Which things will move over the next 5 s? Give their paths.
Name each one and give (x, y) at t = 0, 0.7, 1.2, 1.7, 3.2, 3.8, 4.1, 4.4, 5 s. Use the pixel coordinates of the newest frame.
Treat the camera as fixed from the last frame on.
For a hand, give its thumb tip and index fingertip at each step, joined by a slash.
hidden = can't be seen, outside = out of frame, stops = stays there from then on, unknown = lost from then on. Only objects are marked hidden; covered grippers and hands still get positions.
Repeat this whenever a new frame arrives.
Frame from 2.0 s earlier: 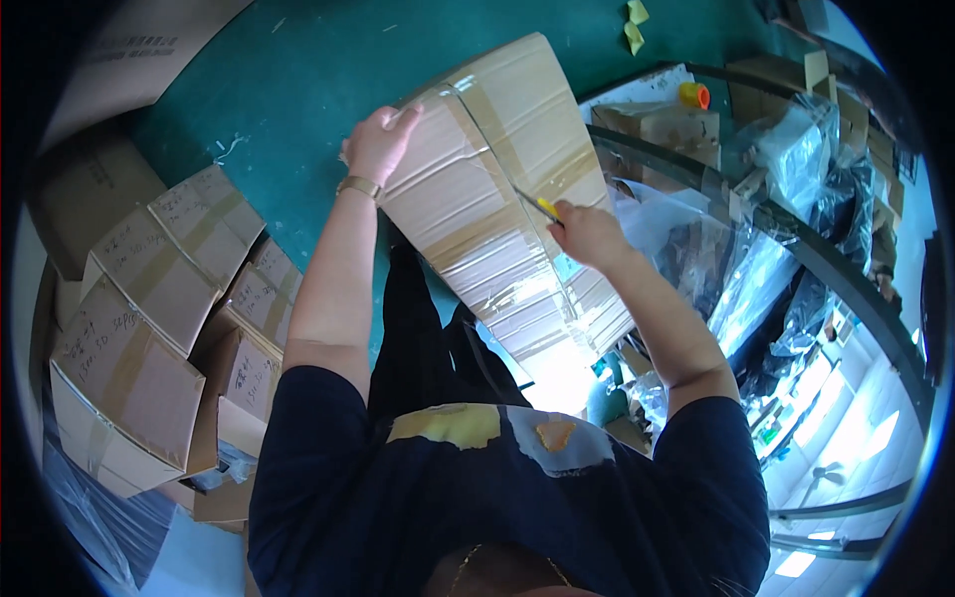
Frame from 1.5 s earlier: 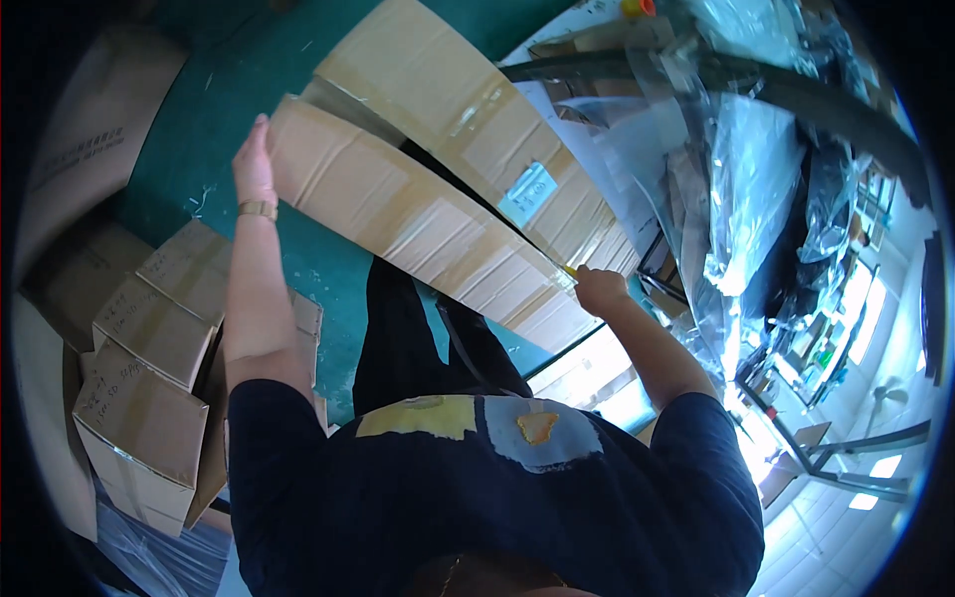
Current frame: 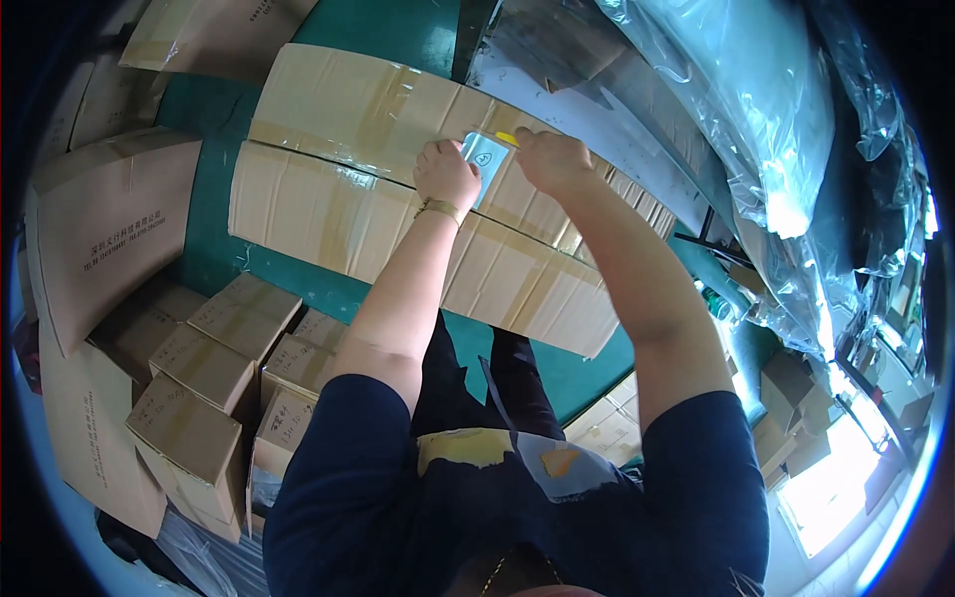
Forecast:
yellow utility knife: (507, 139) (564, 228) (526, 243) (527, 271) (457, 290) (587, 347) (644, 386) (684, 405) (870, 432)
light blue paper label: (482, 164) (479, 169) (475, 185) (470, 165) (443, 109) (480, 388) (549, 359) (637, 359) (728, 356)
left hand: (467, 166)/(452, 148) (466, 149)/(455, 142) (477, 179)/(470, 167) (474, 156)/(476, 145) (442, 76)/(443, 88) (467, 369)/(473, 355) (537, 324)/(529, 343) (588, 305)/(566, 330) (724, 340)/(717, 339)
right hand: (519, 158)/(531, 144) (553, 237)/(559, 237) (519, 249)/(518, 254) (517, 279)/(517, 279) (456, 293)/(451, 297) (588, 363)/(590, 337) (650, 389)/(641, 379) (685, 407)/(687, 395) (866, 426)/(868, 423)

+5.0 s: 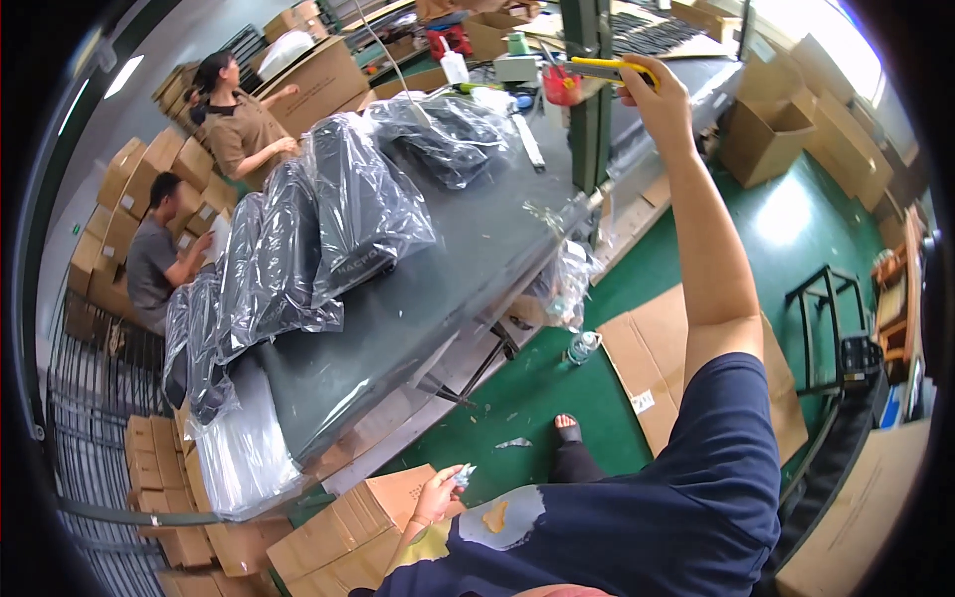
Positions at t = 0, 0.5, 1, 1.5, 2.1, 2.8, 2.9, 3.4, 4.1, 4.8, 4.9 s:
long taped cardboard box: (355, 534) (355, 534) (355, 534) (355, 534) (355, 534) (355, 534) (355, 534) (355, 534) (359, 546) (380, 563) (373, 561)
yellow utility knife: (612, 66) (577, 51) (576, 67) (576, 67) (576, 67) (576, 67) (576, 67) hidden hidden hidden hidden
light blue paper label: (463, 478) (501, 434) (492, 392) (566, 291) (572, 254) (576, 271) (576, 271) hidden hidden hidden hidden
left hand: (448, 476)/(457, 475) (489, 436)/(491, 433) (480, 398)/(480, 393) (512, 392)/(514, 387) (483, 492)/(486, 491) (491, 562)/(492, 560) (487, 568)/(488, 565) outside outside outside (406, 585)/outside
right hand: (627, 73)/(626, 63) (593, 50)/(594, 38) (583, 201)/(578, 192) (568, 307)/(569, 292) (571, 269)/(571, 263) (598, 273)/(595, 268) (594, 292)/(591, 286) (518, 493)/(516, 489) (388, 551)/(376, 539) (366, 528)/(371, 525) (352, 518)/(354, 512)

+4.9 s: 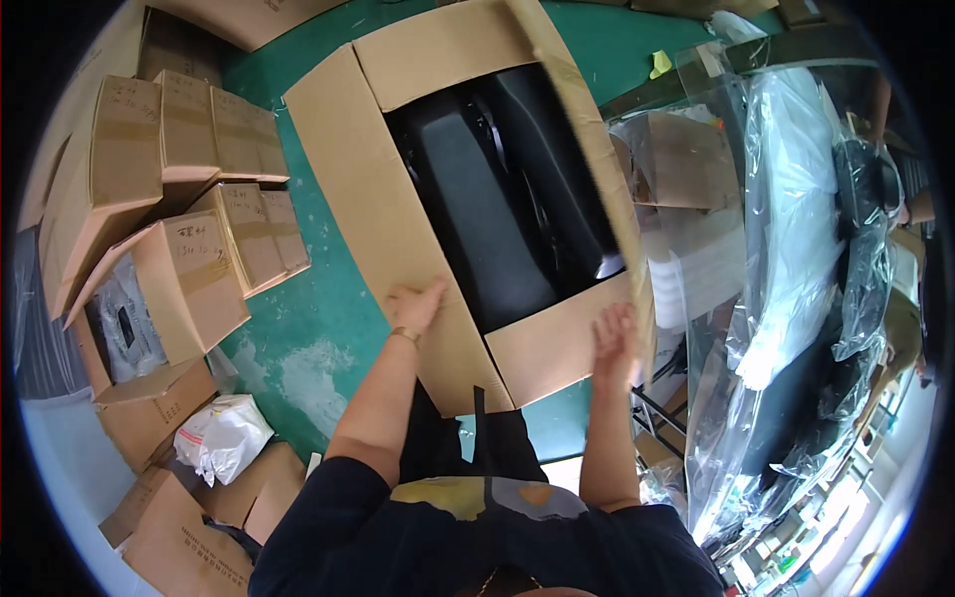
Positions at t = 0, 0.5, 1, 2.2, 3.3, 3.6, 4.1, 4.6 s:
long taped cardboard box: (477, 209) (494, 208) (473, 217) (493, 220) (488, 207) (476, 202) (476, 172) (476, 172)
long black bike seat: (552, 172) (552, 172) (552, 172) (552, 172) (552, 172) (604, 169) (541, 259) (760, 442)
left hand: (437, 281)/(391, 288) (444, 283)/(424, 272) (379, 302)/(369, 291) (437, 274)/(416, 271) (445, 306)/(420, 291) (441, 306)/(416, 297) (461, 169)/(527, 181) (633, 223)/(691, 250)
right hand: (627, 318)/(625, 306) (632, 306)/(647, 265) (659, 280)/(661, 267) (604, 418)/(606, 395) (598, 284)/(595, 278) (613, 229)/(605, 215) (560, 422)/(573, 362) (628, 520)/(666, 497)

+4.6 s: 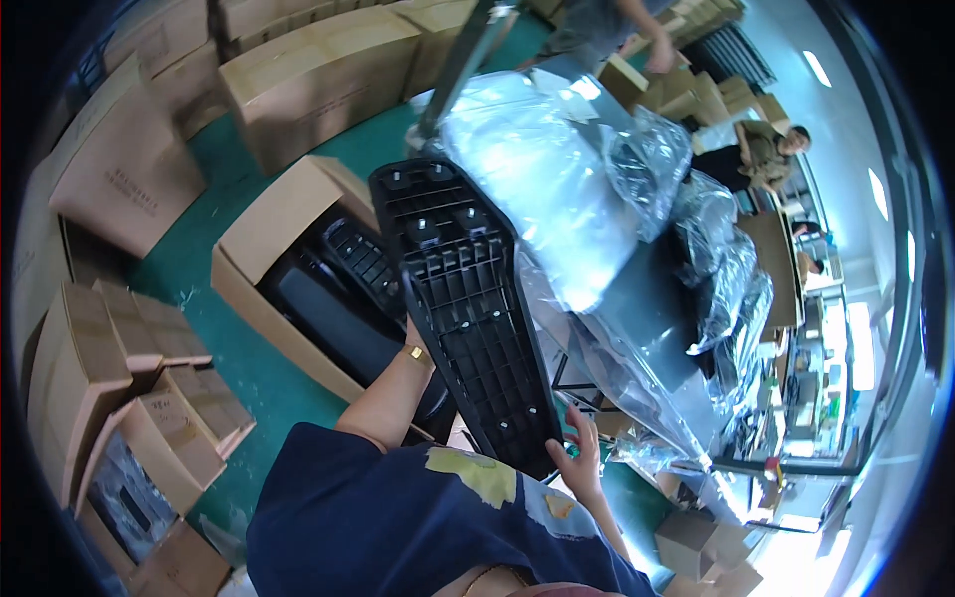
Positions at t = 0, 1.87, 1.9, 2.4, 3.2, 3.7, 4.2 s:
long black bike seat: (470, 316) (620, 405) (619, 403) (605, 401) (637, 339) (645, 333) (644, 333)
left hand: (408, 273)/(455, 265) (574, 377)/(581, 353) (577, 377)/(584, 353) (605, 380)/(610, 370) (615, 223)/(608, 226) (623, 237)/(610, 235) (616, 229)/(610, 238)
right hand: (541, 453)/(554, 420) (687, 468)/(683, 454) (685, 468)/(682, 454) (656, 468)/(647, 466) (661, 387)/(652, 385) (673, 376)/(666, 372) (671, 373)/(664, 369)

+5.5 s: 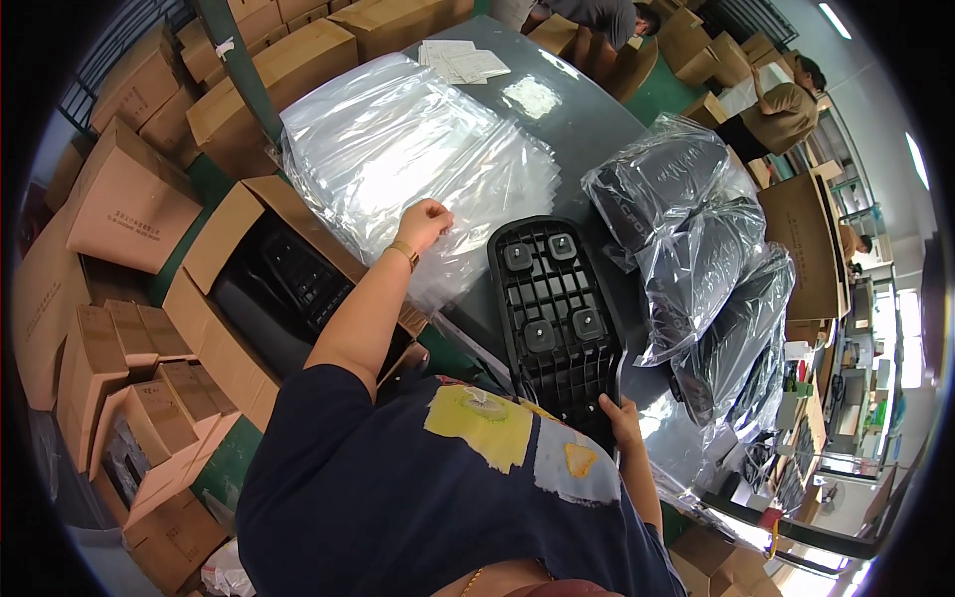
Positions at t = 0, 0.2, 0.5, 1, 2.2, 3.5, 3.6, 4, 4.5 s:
long black bike seat: (563, 340) (551, 334) (545, 318) (528, 295) (521, 286) (521, 286) (521, 286) (515, 233) (507, 243)
clear plastic bag: (455, 224) (442, 231) (420, 230) (404, 230) (436, 226) (452, 203) (450, 199) (459, 143) (484, 140)
left hand: (452, 217)/(451, 217) (414, 196)/(422, 201) (415, 198)/(416, 201) (388, 174)/(393, 176) (369, 262)/(362, 270) (425, 228)/(418, 232) (427, 229)/(418, 233) (442, 187)/(436, 200) (455, 182)/(451, 168)
right hand: (601, 397)/(595, 397) (600, 382)/(593, 385) (606, 362)/(599, 362) (589, 323)/(581, 328) (525, 192)/(521, 187) (499, 187)/(511, 193) (501, 187)/(512, 191) (526, 119)/(534, 129) (562, 185)/(549, 195)

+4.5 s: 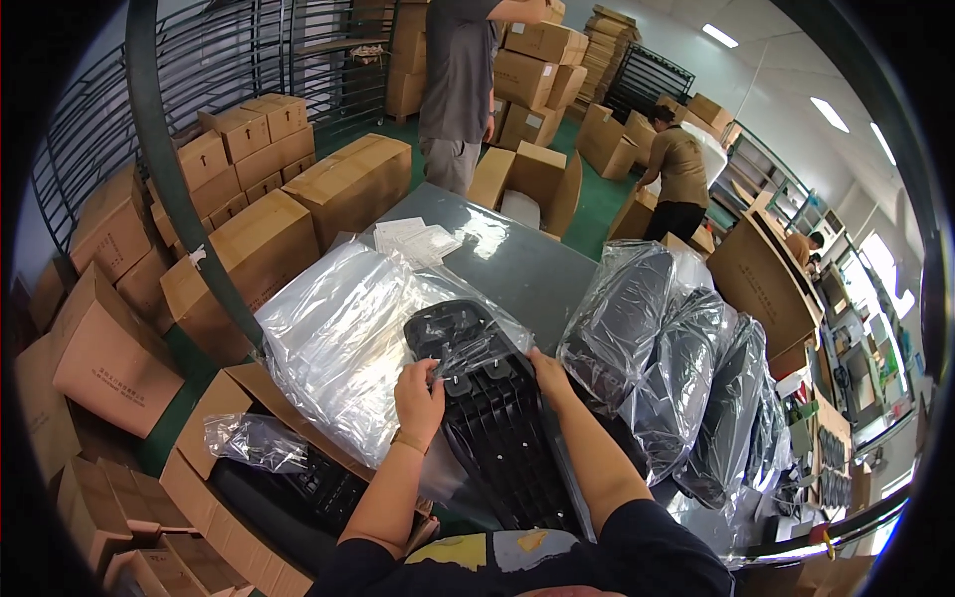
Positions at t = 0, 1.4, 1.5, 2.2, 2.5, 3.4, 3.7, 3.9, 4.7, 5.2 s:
long black bike seat: (495, 418) (500, 437) (501, 429) (487, 424) (494, 428) (497, 450) (500, 450) (509, 443) (542, 433) (542, 435)
clear plastic bag: (455, 328) (489, 333) (495, 335) (495, 392) (489, 378) (483, 377) (497, 381) (535, 406) (600, 446) (604, 450)
left hand: (438, 378)/(432, 366) (526, 359)/(524, 353) (549, 387)/(546, 380) (493, 449)/(508, 436) (424, 422)/(424, 413) (401, 430)/(406, 425) (434, 427)/(444, 416) (513, 477)/(519, 463) (594, 556)/(610, 550) (599, 553)/(610, 549)
right hand: (534, 351)/(524, 361) (567, 556)/(565, 546) (568, 553)/(565, 540) (579, 557)/(568, 538) (585, 554)/(571, 538) (577, 555)/(572, 544) (579, 559)/(575, 541) (580, 557)/(575, 544) stops

